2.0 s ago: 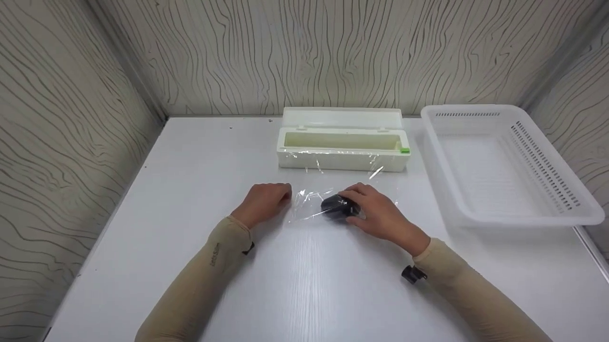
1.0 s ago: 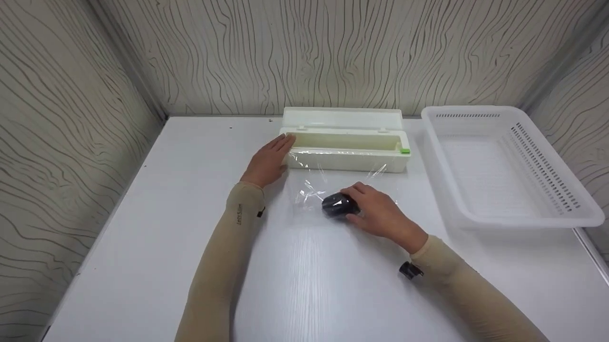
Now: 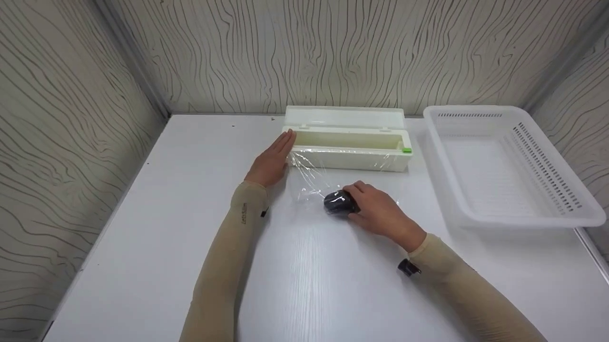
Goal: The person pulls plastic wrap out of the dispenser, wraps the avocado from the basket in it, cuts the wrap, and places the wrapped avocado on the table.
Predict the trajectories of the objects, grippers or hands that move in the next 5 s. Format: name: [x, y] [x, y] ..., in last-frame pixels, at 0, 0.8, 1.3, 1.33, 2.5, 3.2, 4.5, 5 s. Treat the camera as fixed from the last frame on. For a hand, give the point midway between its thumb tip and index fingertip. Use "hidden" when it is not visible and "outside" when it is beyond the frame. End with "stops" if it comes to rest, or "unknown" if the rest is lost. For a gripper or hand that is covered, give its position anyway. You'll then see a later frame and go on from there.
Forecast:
dark avocado: [342, 202] [342, 204] [343, 202] [343, 202] [343, 199] [342, 198] [343, 190] [343, 189]
right hand: [353, 211] [353, 214] [354, 210] [354, 210] [354, 206] [353, 207] [356, 197] [354, 199]

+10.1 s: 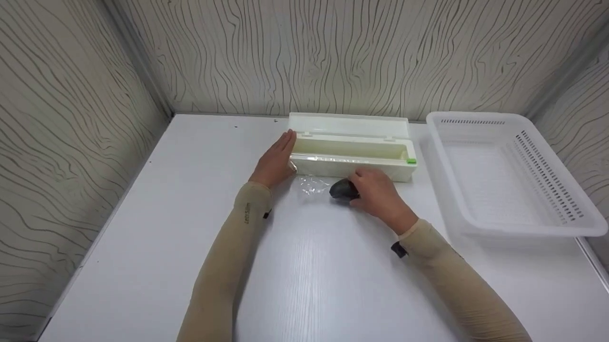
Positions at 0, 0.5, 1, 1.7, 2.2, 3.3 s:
right hand: [359, 201] [358, 199] [359, 198] [360, 201] [370, 189] [417, 168]

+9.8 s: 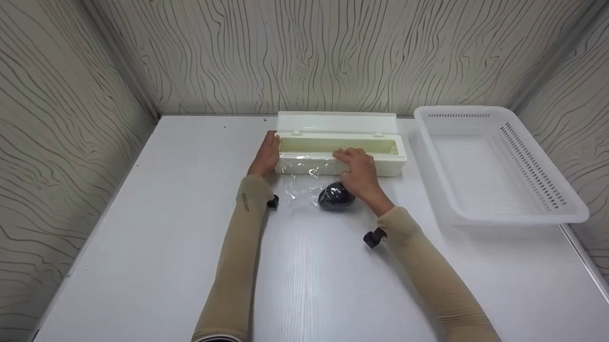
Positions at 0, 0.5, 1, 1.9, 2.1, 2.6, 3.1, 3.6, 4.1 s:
green sliding cutter: [336, 155] [315, 154] [318, 154] [307, 154] [305, 154] [291, 155] [292, 153] [291, 154] hidden
right hand: [346, 171] [325, 169] [333, 169] [319, 169] [317, 169] [304, 170] [313, 167] [306, 169] unknown

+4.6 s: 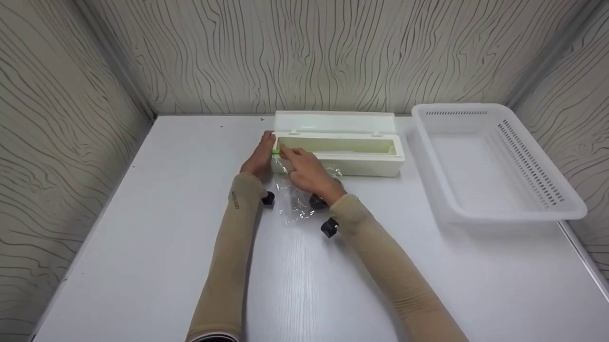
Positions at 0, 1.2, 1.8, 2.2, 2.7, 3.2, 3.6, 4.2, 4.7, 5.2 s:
right hand: [294, 164] [303, 166] [321, 170] [302, 180] [287, 179] [290, 175] [291, 175] [293, 177] stops

